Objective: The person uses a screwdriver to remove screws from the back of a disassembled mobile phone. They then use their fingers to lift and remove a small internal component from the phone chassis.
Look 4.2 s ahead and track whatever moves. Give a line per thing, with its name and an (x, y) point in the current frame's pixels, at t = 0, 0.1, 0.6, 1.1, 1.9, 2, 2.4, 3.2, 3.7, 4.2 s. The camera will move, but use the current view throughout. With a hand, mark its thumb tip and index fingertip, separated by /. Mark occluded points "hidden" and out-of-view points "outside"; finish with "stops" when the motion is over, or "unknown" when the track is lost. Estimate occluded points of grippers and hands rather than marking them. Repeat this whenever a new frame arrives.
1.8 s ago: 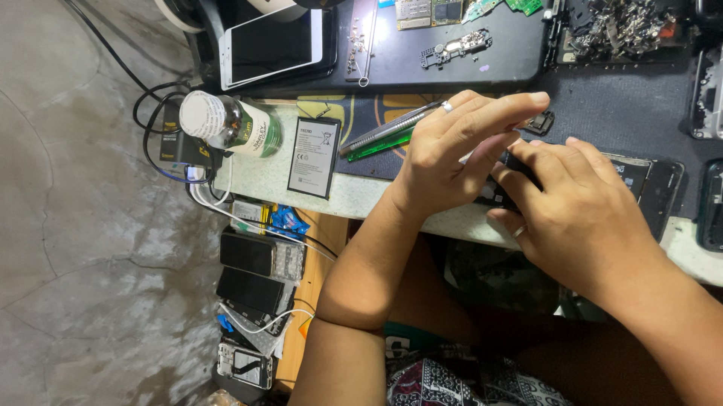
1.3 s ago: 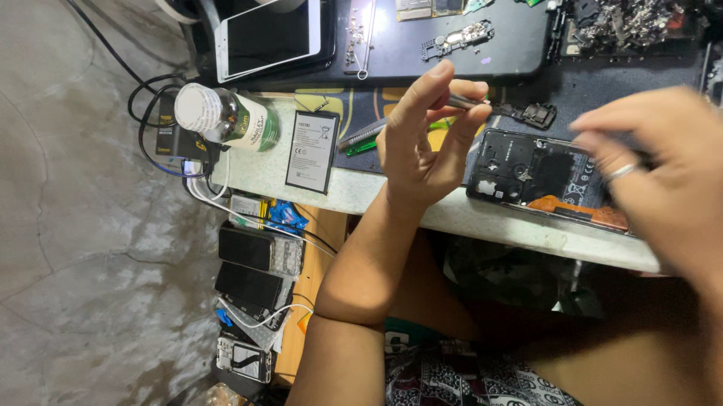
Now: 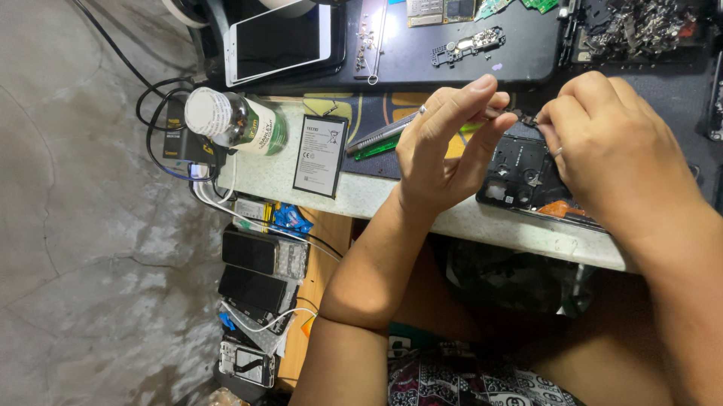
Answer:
silver precision screwdriver with red cap: (490, 112) (490, 112) (467, 107) (449, 108) (455, 109) stops
left hand: (510, 114)/(483, 79) (511, 114)/(485, 79) (481, 116)/(430, 66) (465, 124)/(403, 72) (486, 127)/(399, 68) (488, 127)/(399, 73) (485, 127)/(398, 75) (485, 129)/(397, 75) (488, 128)/(400, 76) (490, 129)/(405, 77)
right hand: (543, 131)/(550, 121) (542, 132)/(552, 119) (548, 128)/(565, 118) (552, 118)/(577, 92) (552, 114)/(592, 92) (552, 112)/(592, 93) (558, 109)/(584, 80) (555, 111)/(578, 81) (557, 110)/(580, 80) (561, 108)/(586, 82)

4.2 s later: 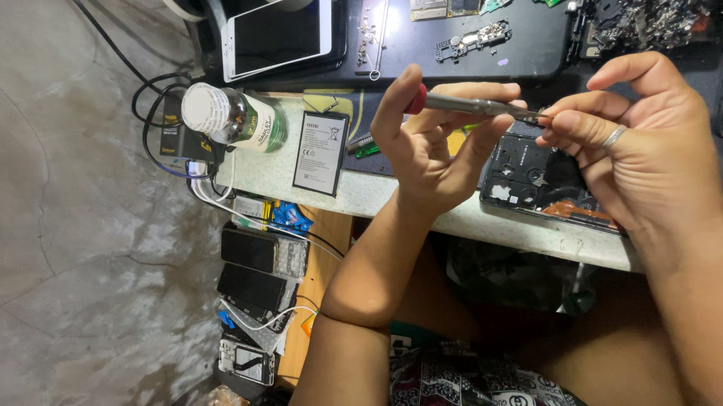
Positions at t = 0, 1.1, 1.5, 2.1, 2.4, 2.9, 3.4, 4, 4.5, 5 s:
silver precision screwdriver with red cap: (468, 105) (459, 179) (489, 159) (494, 149) (499, 145) (508, 144) (505, 136) (506, 140) (517, 150) (515, 147)
left hand: (500, 126)/(414, 71) (469, 186)/(441, 160) (490, 161)/(481, 133) (498, 152)/(493, 122) (502, 147)/(495, 117) (521, 148)/(522, 110) (521, 139)/(513, 105) (527, 140)/(514, 106) (512, 145)/(523, 118) (527, 161)/(515, 124)
right hand: (572, 104)/(599, 78) (526, 208)/(528, 164) (524, 214)/(524, 165) (523, 214)/(521, 162) (523, 213)/(521, 161) (526, 213)/(522, 161) (525, 211)/(524, 159) (527, 213)/(528, 159) stops

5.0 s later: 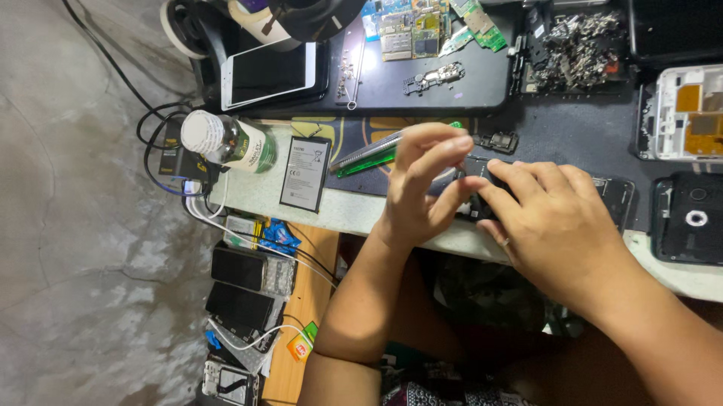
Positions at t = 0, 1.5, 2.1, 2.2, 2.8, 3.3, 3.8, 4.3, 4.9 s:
left hand: (474, 180)/(455, 147) (473, 162)/(461, 141) (469, 163)/(464, 142) (469, 166)/(467, 142) (463, 163)/(453, 137) (467, 160)/(457, 137) (463, 166)/(463, 138) (460, 160)/(452, 132) (468, 159)/(453, 133)

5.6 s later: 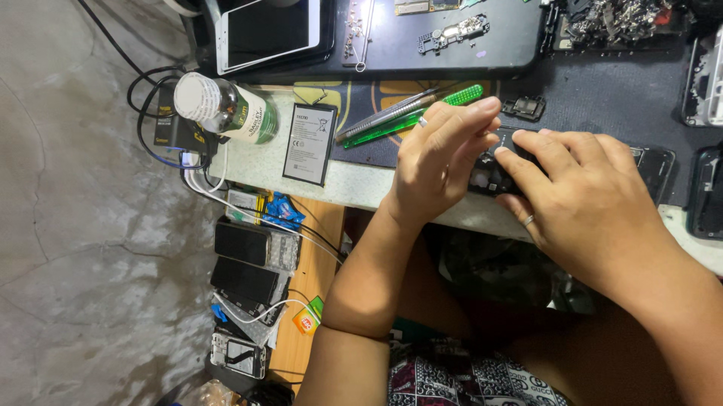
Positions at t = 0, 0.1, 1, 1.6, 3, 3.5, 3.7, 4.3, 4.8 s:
silver precision screwdriver with red cap: (488, 127) (481, 129) (475, 132) (483, 126) (475, 129) (468, 123) (469, 120) (473, 127) (483, 133)
left hand: (493, 132)/(487, 101) (500, 128)/(487, 92) (507, 133)/(474, 99) (524, 131)/(489, 88) (501, 129)/(472, 98) (489, 124)/(466, 89) (489, 125)/(466, 88) (494, 127)/(472, 94) (489, 134)/(487, 107)
right hand: (506, 201)/(503, 150) (506, 201)/(503, 150) (505, 201)/(504, 152) (493, 218)/(506, 148) (473, 224)/(501, 151) (476, 227)/(501, 160) (477, 225)/(500, 155) (479, 224)/(505, 168) (494, 220)/(497, 155)

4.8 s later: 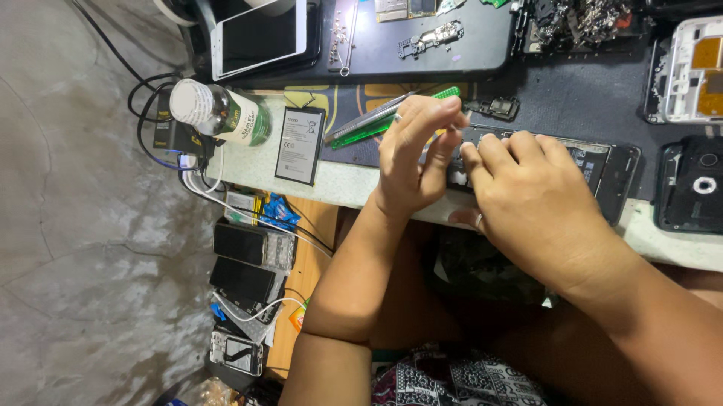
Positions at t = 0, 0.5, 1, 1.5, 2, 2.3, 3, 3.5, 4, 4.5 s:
silver precision screwdriver with red cap: (452, 125) (449, 123) (446, 122) (408, 118) (368, 117) (370, 118) (385, 135) (388, 136) (402, 133) (396, 130)
left hand: (460, 127)/(452, 100) (459, 131)/(445, 103) (456, 129)/(438, 97) (434, 125)/(383, 93) (392, 117)/(317, 100) (395, 120)/(322, 104) (400, 135)/(334, 140) (403, 137)/(337, 146) (421, 130)/(345, 147) (420, 130)/(343, 142)
right hand: (471, 212)/(472, 148) (463, 219)/(470, 145) (466, 219)/(469, 144) (464, 209)/(467, 144) (436, 152)/(448, 142) (435, 152)/(449, 142) (475, 89)/(461, 106) (472, 92)/(458, 107) (478, 87)/(466, 105) (489, 81)/(469, 93)

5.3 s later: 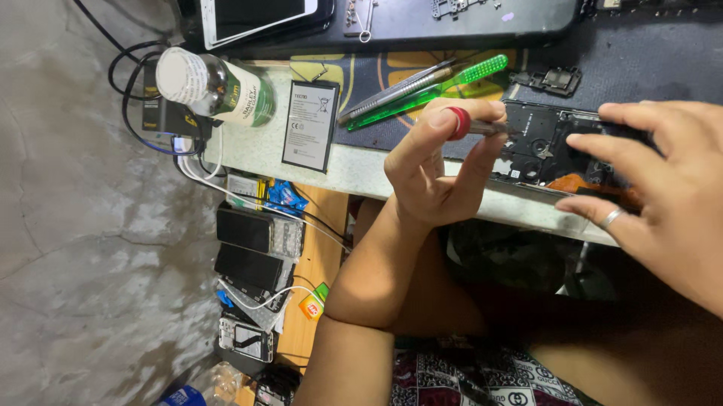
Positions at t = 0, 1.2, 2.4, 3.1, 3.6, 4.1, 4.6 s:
silver precision screwdriver with red cap: (480, 126) (538, 141) (570, 133) (576, 124) (573, 123) (574, 129) (390, 12)
left hand: (495, 137)/(441, 116) (543, 154)/(541, 129) (578, 143)/(578, 121) (571, 142)/(580, 115) (579, 142)/(586, 116) (556, 147)/(581, 121) (430, 36)/outside
right hand: (572, 201)/(584, 137) (565, 209)/(574, 145) (563, 206)/(573, 141) (559, 201)/(573, 151) (561, 199)/(577, 141) (565, 201)/(572, 139) (570, 201)/(567, 135)

